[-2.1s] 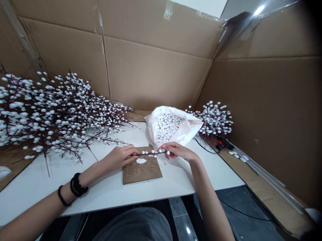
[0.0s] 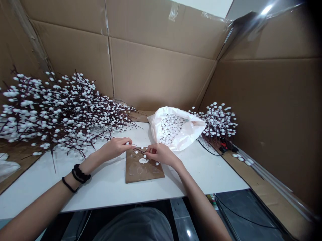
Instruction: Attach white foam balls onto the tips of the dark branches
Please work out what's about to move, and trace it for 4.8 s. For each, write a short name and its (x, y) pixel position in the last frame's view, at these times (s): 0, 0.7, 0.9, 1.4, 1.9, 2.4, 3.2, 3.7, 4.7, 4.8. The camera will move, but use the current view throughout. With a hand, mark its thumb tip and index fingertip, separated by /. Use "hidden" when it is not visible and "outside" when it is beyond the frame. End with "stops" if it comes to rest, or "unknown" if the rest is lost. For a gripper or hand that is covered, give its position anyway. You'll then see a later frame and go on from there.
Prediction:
dark branch with white foam balls: (141, 151) (142, 151) (142, 152) (142, 148) (136, 143) (135, 146) (131, 139) (131, 140) (128, 119) (127, 118)
left hand: (130, 146)/(132, 148) (128, 145)/(131, 148) (128, 145)/(132, 149) (128, 142)/(132, 143) (120, 135)/(126, 138) (119, 135)/(126, 138) (112, 130)/(121, 132) (112, 130)/(121, 133) (112, 124)/(115, 124) (113, 124)/(116, 125)
right hand: (146, 154)/(149, 157) (145, 155)/(149, 157) (146, 156)/(150, 158) (147, 147)/(148, 153) (152, 143)/(148, 148) (146, 152)/(144, 156) (149, 145)/(140, 144) (147, 148)/(139, 146) (164, 136)/(162, 136) (165, 135)/(164, 136)

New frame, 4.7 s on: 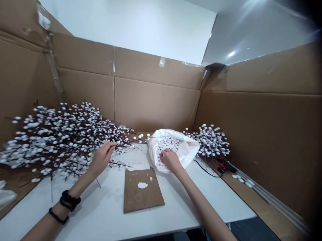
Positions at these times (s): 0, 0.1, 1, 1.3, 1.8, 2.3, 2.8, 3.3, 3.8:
dark branch with white foam balls: (128, 142) (127, 141) (147, 76) (162, 80) (165, 84) (167, 87) (168, 87) (169, 88) (168, 85)
white foam ball: hidden hidden (164, 114) (165, 114) (161, 114) (159, 115) (158, 116) (157, 117) (156, 118)
left hand: (113, 147)/(116, 146) (114, 147)/(117, 147) (145, 110)/(144, 119) (149, 117)/(148, 122) (148, 118)/(148, 125) (147, 119)/(148, 125) stops
right hand: (162, 158)/(160, 158) (163, 156)/(162, 158) (162, 112)/(162, 111) (166, 113)/(159, 110) (163, 112)/(157, 112) (161, 114)/(157, 114) (158, 114)/(155, 115) (157, 114)/(154, 115) (155, 116)/(152, 117)

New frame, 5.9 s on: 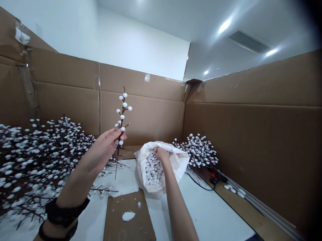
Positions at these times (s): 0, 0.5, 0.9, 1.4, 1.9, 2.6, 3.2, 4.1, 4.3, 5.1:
dark branch with white foam balls: (121, 123) (122, 123) (124, 125) (123, 117) (125, 122) (131, 122) (132, 122) (131, 122) (130, 121) (133, 124)
white foam ball: (121, 143) (120, 144) (122, 148) (121, 143) (124, 148) (126, 150) stops
white foam ball: hidden hidden (148, 133) (154, 127) (150, 125) (140, 127) (139, 129) stops
left hand: (125, 128)/(123, 137) (125, 130)/(124, 135) (126, 132)/(126, 138) (124, 129)/(125, 136) (126, 131)/(127, 140) (131, 133)/(134, 133) (130, 134)/(133, 137) (130, 134)/(133, 138) (128, 133)/(131, 138) (131, 135)/(134, 135)

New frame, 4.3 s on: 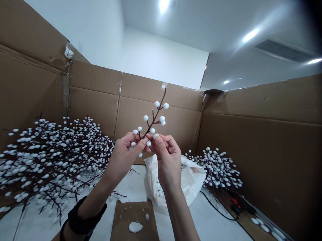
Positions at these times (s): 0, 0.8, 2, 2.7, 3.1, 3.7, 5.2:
dark branch with white foam balls: (150, 127) (153, 131) (150, 127) (142, 121) (143, 128) (143, 155) (144, 158)
white foam ball: (140, 155) (142, 156) (142, 153) (133, 147) hidden hidden hidden
white foam ball: (156, 137) (156, 135) (154, 136) (146, 130) (147, 137) hidden hidden
white foam ball: outside outside outside outside (131, 240) (154, 140) (172, 134)
left hand: (147, 139)/(149, 144) (150, 141)/(152, 142) (149, 139)/(149, 141) (139, 134)/(141, 142) (137, 139)/(139, 142) (148, 156)/(146, 163) (152, 139)/(151, 143)
right hand: (158, 137)/(156, 140) (157, 136)/(156, 140) (161, 135)/(155, 137) outside (144, 199)/(140, 203) (148, 144)/(144, 148) (173, 132)/(165, 135)

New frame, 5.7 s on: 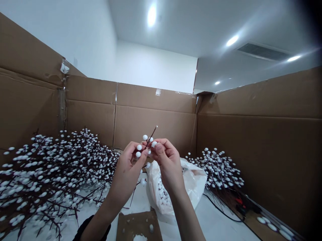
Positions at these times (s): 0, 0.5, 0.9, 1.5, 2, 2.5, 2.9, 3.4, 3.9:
dark branch with white foam balls: (140, 171) (139, 171) (138, 172) (140, 170) (143, 181) (143, 189) (141, 187) (145, 188) (147, 196)
white foam ball: (154, 144) (154, 146) (152, 147) (155, 149) (154, 150) (155, 156) (150, 157) (157, 168) hidden
white foam ball: hidden hidden hidden hidden hidden hidden (169, 147) (187, 147) (175, 139)
left hand: (148, 148)/(148, 153) (149, 149)/(148, 155) (149, 149)/(149, 155) (150, 149)/(149, 152) (151, 151)/(146, 143) (152, 154)/(151, 146) (145, 146)/(149, 150) (154, 150)/(152, 155) (159, 155)/(159, 161)
right hand: (157, 141)/(152, 144) (155, 143)/(151, 144) (154, 144)/(149, 145) (157, 144)/(150, 144) (166, 169)/(168, 170) (158, 163)/(158, 163) (169, 148)/(168, 145) (190, 143)/(181, 151) (177, 135)/(173, 133)

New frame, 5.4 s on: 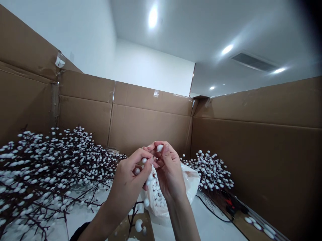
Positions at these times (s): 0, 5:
right hand: (164, 142)/(155, 147) (94, 174)/(94, 172)

